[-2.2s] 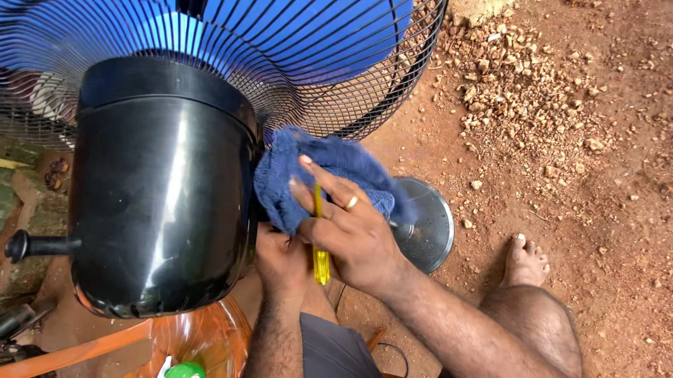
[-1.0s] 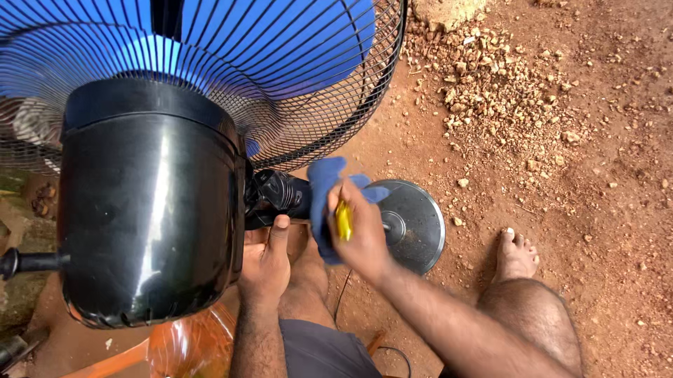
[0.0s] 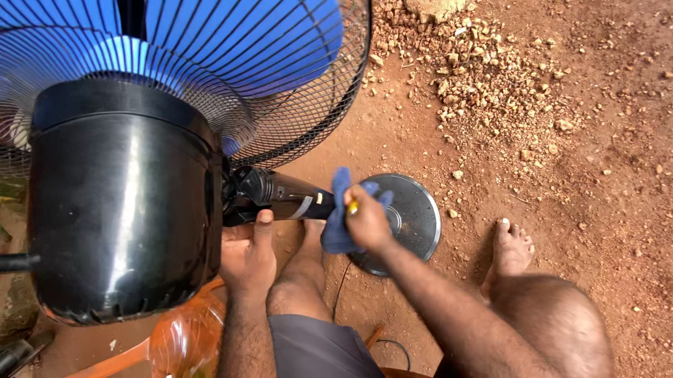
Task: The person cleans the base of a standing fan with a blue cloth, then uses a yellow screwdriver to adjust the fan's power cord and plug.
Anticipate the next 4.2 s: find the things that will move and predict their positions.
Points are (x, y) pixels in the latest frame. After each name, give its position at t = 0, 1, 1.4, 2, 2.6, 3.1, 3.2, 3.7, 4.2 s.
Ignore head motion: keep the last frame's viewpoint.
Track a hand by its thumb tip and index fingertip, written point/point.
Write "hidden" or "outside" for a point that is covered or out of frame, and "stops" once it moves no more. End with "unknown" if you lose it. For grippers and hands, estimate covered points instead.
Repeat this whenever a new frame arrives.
black standing fan with blue blades: (131, 189) (162, 182) (167, 182) (175, 180) (190, 176) (138, 187) (132, 182) (207, 145) (207, 145)
blue cloth: (340, 212) (378, 181) (375, 186) (388, 208) (393, 204) (365, 189) (364, 203) (383, 249) (429, 256)
yellow screwdriver: (352, 207) (402, 184) (398, 186) (397, 216) (395, 216) (379, 212) (378, 212) (392, 218) (479, 205)
black power cord with plug: (341, 289) (341, 289) (341, 289) (341, 289) (341, 289) (341, 289) (341, 289) (381, 238) (377, 275)
left hand: (267, 211)/(256, 198) (278, 209)/(266, 197) (277, 207)/(254, 192) (272, 209)/(236, 194) (267, 208)/(214, 191) (273, 206)/(262, 195) (273, 209)/(265, 204) (398, 270)/(401, 258) (383, 297)/(399, 296)
right hand: (350, 206)/(347, 202) (388, 183)/(395, 182) (382, 186)/(391, 183) (388, 215)/(390, 213) (393, 218)/(391, 215) (362, 216)/(372, 211) (363, 218)/(372, 213) (379, 228)/(385, 222) (458, 198)/(469, 200)

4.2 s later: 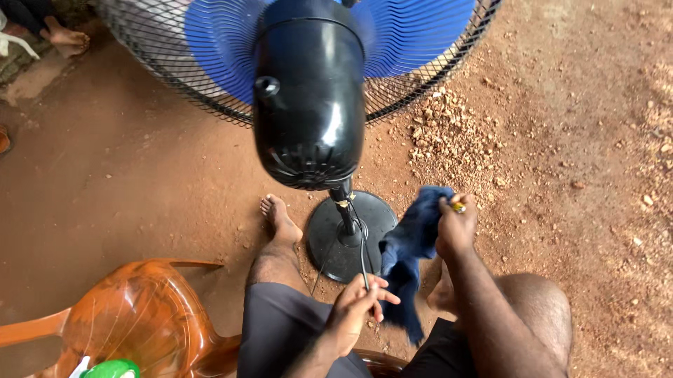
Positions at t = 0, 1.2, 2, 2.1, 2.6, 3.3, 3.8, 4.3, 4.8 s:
blue cloth: (408, 250) (365, 249) (385, 279) (375, 277) (385, 282) (392, 315) (462, 330) (437, 334) (414, 348)
yellow screwdriver: (456, 206) (388, 235) (409, 240) (406, 240) (417, 266) (428, 322) (527, 306) (522, 312) (469, 362)
black power cord with plug: (364, 262) (371, 206) (374, 219) (372, 215) (377, 225) (395, 259) (417, 229) (414, 241) (394, 258)
left hand: (373, 282)/(384, 283) (386, 281)/(392, 294) (482, 332)/(489, 315) (470, 318)/(472, 302) (402, 350)/(402, 353) (388, 226)/(396, 238) (431, 333)/(425, 344) (399, 309)/(417, 318) (361, 189)/(374, 200)
right hand: (438, 199)/(448, 200) (374, 229)/(382, 232) (383, 239)/(395, 243) (380, 237)/(393, 243) (395, 256)/(405, 263) (406, 306)/(421, 312) (492, 290)/(500, 292) (476, 296)/(496, 299) (435, 341)/(458, 347)

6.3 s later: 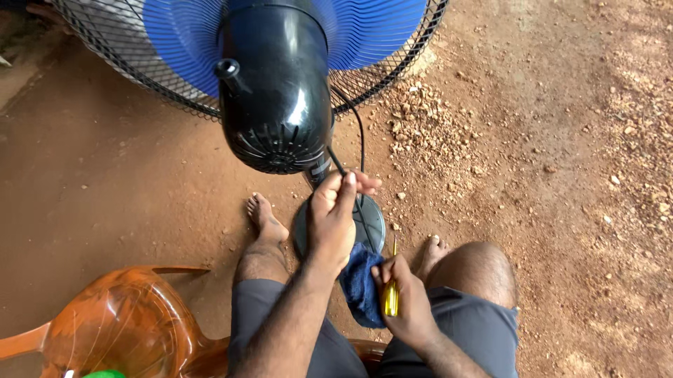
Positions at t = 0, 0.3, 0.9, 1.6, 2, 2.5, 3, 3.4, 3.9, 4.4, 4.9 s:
blue cloth: (362, 286) (379, 303) (366, 311) (373, 306) (373, 300) (366, 293) (369, 299) (356, 301) (356, 298) (328, 287) (361, 282)
yellow screwdriver: (392, 289) (405, 279) (391, 288) (401, 287) (403, 289) (390, 288) (380, 293) (371, 296) (370, 292) (358, 291) (398, 260)
black power cord with plug: (343, 173) (372, 179) (373, 159) (405, 147) (364, 144) (240, 220) (201, 200) (220, 199) (194, 190) (218, 178) (230, 210)
left hand: (356, 180)/(372, 188) (388, 233)/(396, 236) (391, 229)/(395, 238) (401, 227)/(412, 225) (374, 207)/(385, 212) (290, 205)/(305, 221) (219, 203)/(235, 202) (326, 241)/(341, 244) (244, 199)/(245, 199) (287, 221)/(296, 227) (331, 234)/(338, 235)
right hand: (381, 276)/(391, 276) (389, 264)/(400, 267) (380, 273)/(389, 271) (389, 268)/(398, 272) (386, 272)/(398, 278) (375, 278)/(387, 277) (368, 282)/(380, 279) (354, 286)/(369, 285) (350, 286)/(366, 283) (336, 293)/(355, 283) (377, 252)/(385, 258)

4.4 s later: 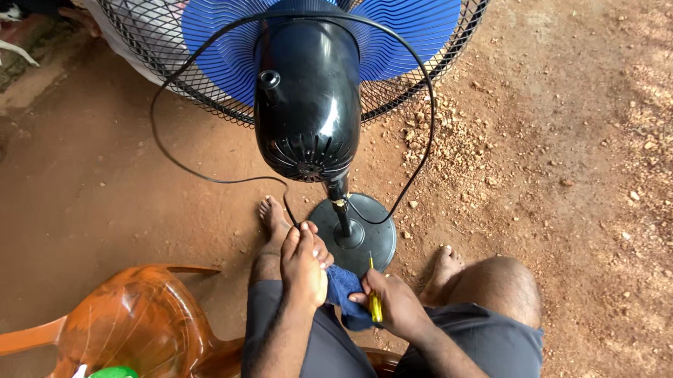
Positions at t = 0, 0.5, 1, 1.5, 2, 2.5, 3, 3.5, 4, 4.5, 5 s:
blue cloth: (345, 294) (377, 291) (413, 234) (395, 274) (431, 229) (417, 264) (475, 334) (459, 326) (467, 345) (445, 328) (445, 328)
yellow screwdriver: (374, 299) (416, 270) (453, 265) (442, 270) (433, 306) (475, 271) outside (491, 365) outside (541, 270) (452, 226)
black power cord with plug: (242, 181) (252, 213) (301, 225) (318, 241) (317, 255) (310, 256) (326, 241) (338, 247) (338, 257) (337, 249) (340, 215)
left hand: (307, 226)/(315, 232) (350, 241)/(356, 242) (324, 229)/(330, 228) (380, 259)/(377, 254) (367, 245)/(362, 246) (360, 247)/(358, 248) (362, 251)/(357, 243) (384, 264)/(377, 254) (381, 274)/(375, 264) (369, 262)/(363, 245) (373, 255)/(360, 227)
right hand: (353, 300)/(372, 291) (394, 260)/(402, 267) (435, 243)/(440, 254) (406, 256)/(427, 264) (416, 274)/(427, 292) (448, 246)/(464, 261) (524, 377)/(536, 360) (488, 354)/(481, 330) outside/(513, 371) (515, 257)/(502, 262) (447, 226)/(445, 220)

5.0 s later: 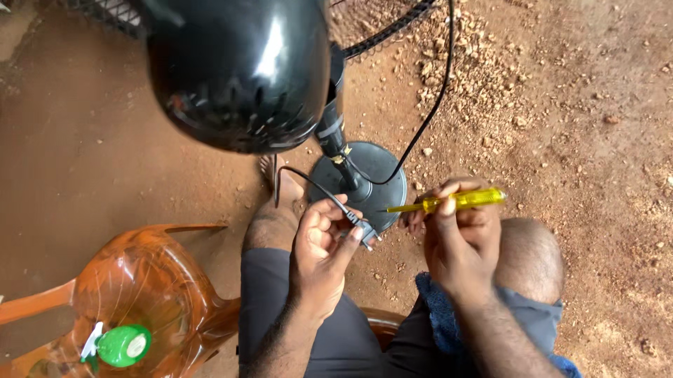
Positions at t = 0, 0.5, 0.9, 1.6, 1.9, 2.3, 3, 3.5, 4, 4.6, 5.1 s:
yellow screwdriver: (452, 202) (464, 200) (462, 204) (459, 208) (469, 209) (463, 208) (453, 207) (469, 209) (468, 209) (470, 203) (475, 212)
black power cord with plug: (321, 189) (357, 186) (361, 184) (360, 191) (362, 186) (365, 185) (365, 183) (371, 183) (373, 182) stops
left hand: (360, 234)/(345, 202) (385, 221)/(377, 197) (389, 220)/(383, 197) (386, 224)/(382, 206) (389, 223)/(380, 209) (392, 220)/(384, 208) (387, 219)/(381, 209) (396, 219)/(386, 205) (394, 221)/(386, 206) (395, 222)/(388, 208) (401, 221)/(393, 206)
right hand: (445, 203)/(444, 194) (454, 198)/(459, 193) (455, 197)/(456, 197) (445, 200)/(446, 205) (463, 200)/(460, 206) (453, 198)/(452, 202) (453, 197)/(446, 206) (465, 198)/(464, 205) (457, 199)/(458, 204) (467, 187)/(462, 204) (467, 201)/(469, 205)

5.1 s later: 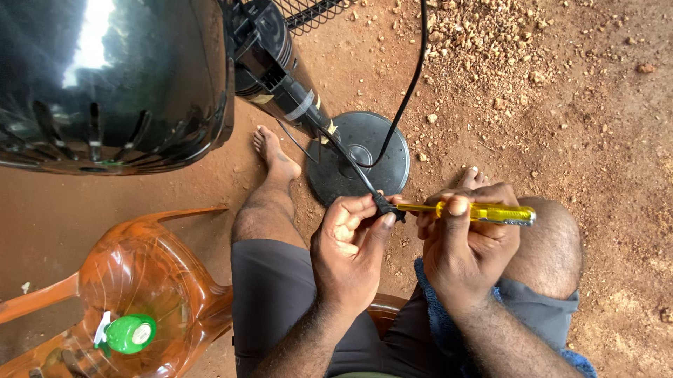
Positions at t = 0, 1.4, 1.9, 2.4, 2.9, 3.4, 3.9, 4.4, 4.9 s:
yellow screwdriver: (471, 212) (466, 193) (473, 196) (464, 225) (474, 199) (463, 191) stops
right hand: (460, 199)/(465, 202) (464, 179)/(459, 193) (473, 180)/(470, 194) (444, 208)/(452, 213) (469, 184)/(469, 198) (468, 173)/(464, 189) (463, 175)/(462, 187) (459, 177)/(461, 192) (455, 176)/(457, 189)

